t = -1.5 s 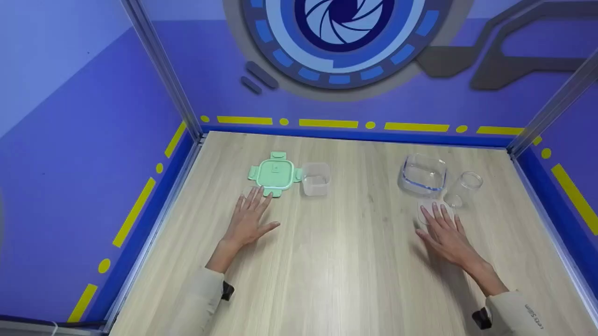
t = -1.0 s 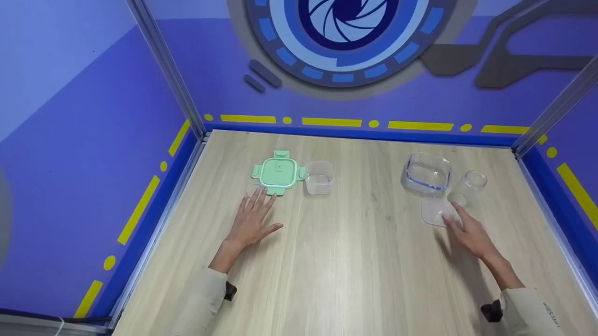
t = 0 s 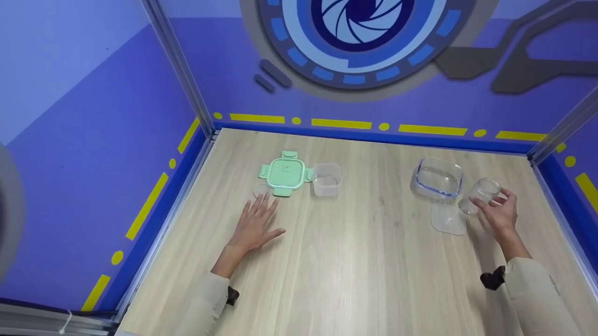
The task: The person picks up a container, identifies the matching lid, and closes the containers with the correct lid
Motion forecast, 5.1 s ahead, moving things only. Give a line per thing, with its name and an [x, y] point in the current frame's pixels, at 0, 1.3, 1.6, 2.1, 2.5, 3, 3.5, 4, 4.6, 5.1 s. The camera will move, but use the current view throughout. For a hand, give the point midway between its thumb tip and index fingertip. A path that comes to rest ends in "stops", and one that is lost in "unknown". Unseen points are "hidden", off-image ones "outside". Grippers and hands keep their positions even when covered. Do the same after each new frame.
clear cylindrical jar: [479, 196] [473, 205] [448, 200] [392, 210] [369, 218] stops
small round translucent lid: [262, 190] [262, 190] [262, 190] [262, 190] [262, 190] [261, 188] [259, 186] [261, 186] [259, 189] [274, 203]
right hand: [489, 196] [480, 199] [452, 200] [397, 211] [374, 218] stops

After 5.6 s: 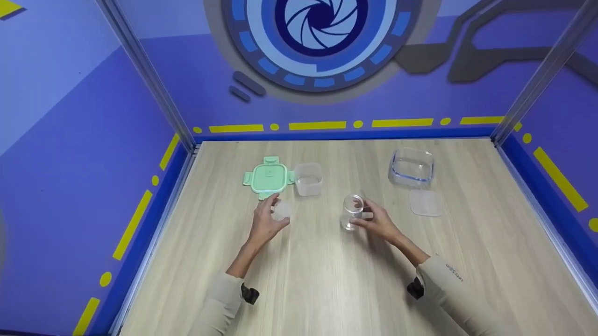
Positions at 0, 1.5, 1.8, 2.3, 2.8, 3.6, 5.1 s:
small round translucent lid: [281, 211] [343, 200] [345, 201] stops
left hand: [288, 208] [349, 203] [352, 204] [356, 204] [356, 207] [349, 205] [350, 208]

